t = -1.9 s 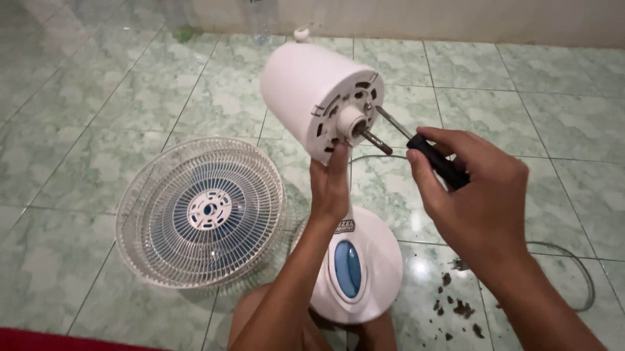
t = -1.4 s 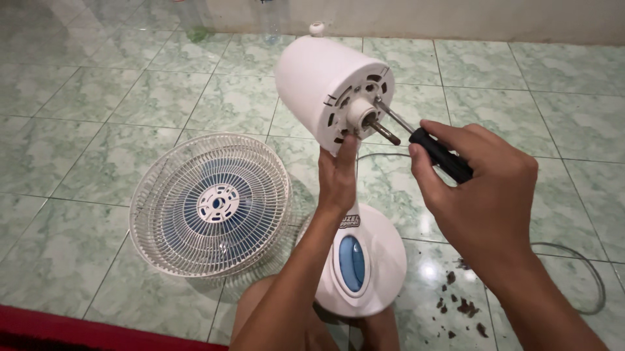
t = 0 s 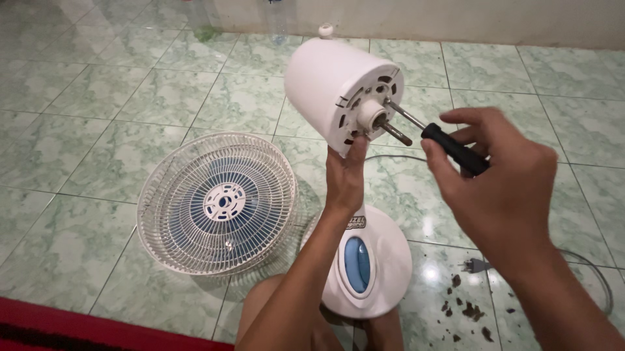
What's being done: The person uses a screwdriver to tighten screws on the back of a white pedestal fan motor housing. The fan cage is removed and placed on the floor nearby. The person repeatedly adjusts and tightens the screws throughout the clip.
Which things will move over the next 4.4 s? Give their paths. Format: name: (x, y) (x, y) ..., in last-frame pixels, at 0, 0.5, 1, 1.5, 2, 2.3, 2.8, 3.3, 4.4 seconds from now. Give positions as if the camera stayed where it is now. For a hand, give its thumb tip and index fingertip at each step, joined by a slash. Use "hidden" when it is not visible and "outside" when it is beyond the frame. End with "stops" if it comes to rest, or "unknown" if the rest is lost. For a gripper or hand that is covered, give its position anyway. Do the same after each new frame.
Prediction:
right hand: (432, 144)/(448, 120) (431, 151)/(449, 137) (432, 145)/(440, 153) (434, 149)/(440, 129) (431, 149)/(447, 130) (433, 140)/(445, 140) (438, 145)/(452, 136) (458, 131)/(452, 163) (457, 134)/(466, 157)

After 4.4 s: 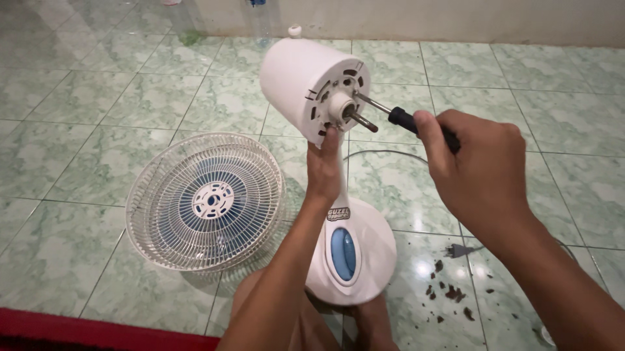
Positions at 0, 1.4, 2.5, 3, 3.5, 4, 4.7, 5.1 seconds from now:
black-handled screwdriver: (403, 119) (374, 146) (386, 143) (391, 134) (387, 132) (388, 132) (384, 132) (384, 135)
small metal screw: (355, 94) (353, 111) (352, 107) (357, 104) (355, 100) stops
left hand: (332, 130)/(331, 110) (313, 127)/(335, 112) (339, 156)/(335, 134) (330, 140)/(336, 127) (347, 142)/(338, 129) (349, 152)/(331, 139) (372, 144)/(340, 123) (378, 141)/(345, 119)
right hand: (420, 120)/(430, 141) (365, 159)/(392, 165) (384, 155)/(407, 156) (389, 145)/(407, 136) (394, 145)/(412, 158) (393, 139)/(414, 140) (389, 144)/(409, 148) (382, 152)/(403, 145)

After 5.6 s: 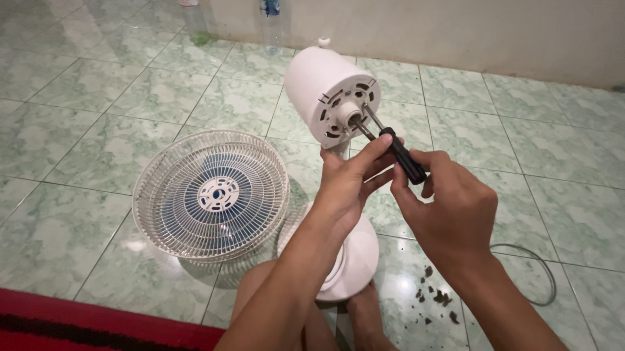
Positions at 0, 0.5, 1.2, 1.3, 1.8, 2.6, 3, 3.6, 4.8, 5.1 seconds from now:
left hand: (386, 142)/(357, 126) (384, 141)/(353, 130) (382, 140)/(358, 127) (381, 140)/(356, 128) (382, 136)/(361, 127) (386, 139)/(349, 125) (384, 135)/(353, 122) (386, 139)/(343, 128) stops
right hand: (398, 171)/(415, 158) (391, 169)/(415, 152) (403, 160)/(419, 156) (399, 162)/(419, 149) (407, 168)/(426, 153) (399, 170)/(429, 141) (409, 161)/(428, 154) (424, 142)/(419, 174) (412, 163)/(419, 169) (422, 151)/(420, 167)

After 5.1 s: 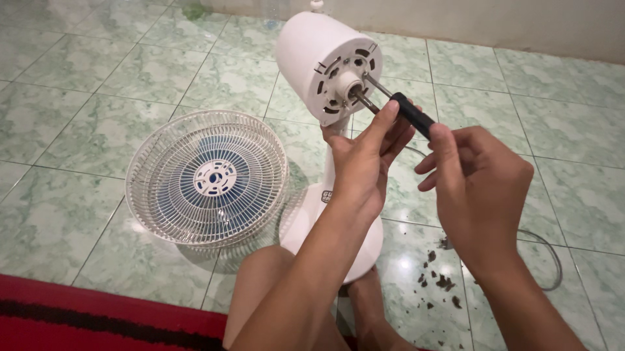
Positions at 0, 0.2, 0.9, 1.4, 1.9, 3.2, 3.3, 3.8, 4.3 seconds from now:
black-handled screwdriver: (404, 106) (408, 104) (415, 103) (418, 112) (408, 109) (406, 115) (404, 117) (397, 114) (396, 119)
white pedestal fan body: (334, 76) (335, 76) (344, 78) (343, 89) stops
left hand: (394, 110)/(346, 103) (398, 120)/(347, 105) (363, 121)/(341, 104) (373, 138)/(321, 92) (331, 82)/(286, 21) (329, 78)/(305, 32) stops
right hand: (434, 129)/(430, 148) (447, 119)/(437, 142) (424, 112)/(440, 116) (424, 130)/(442, 118) (419, 133)/(433, 122) (419, 119)/(421, 155) (400, 137)/(425, 132) (400, 118)/(419, 137) (395, 133)/(416, 128)

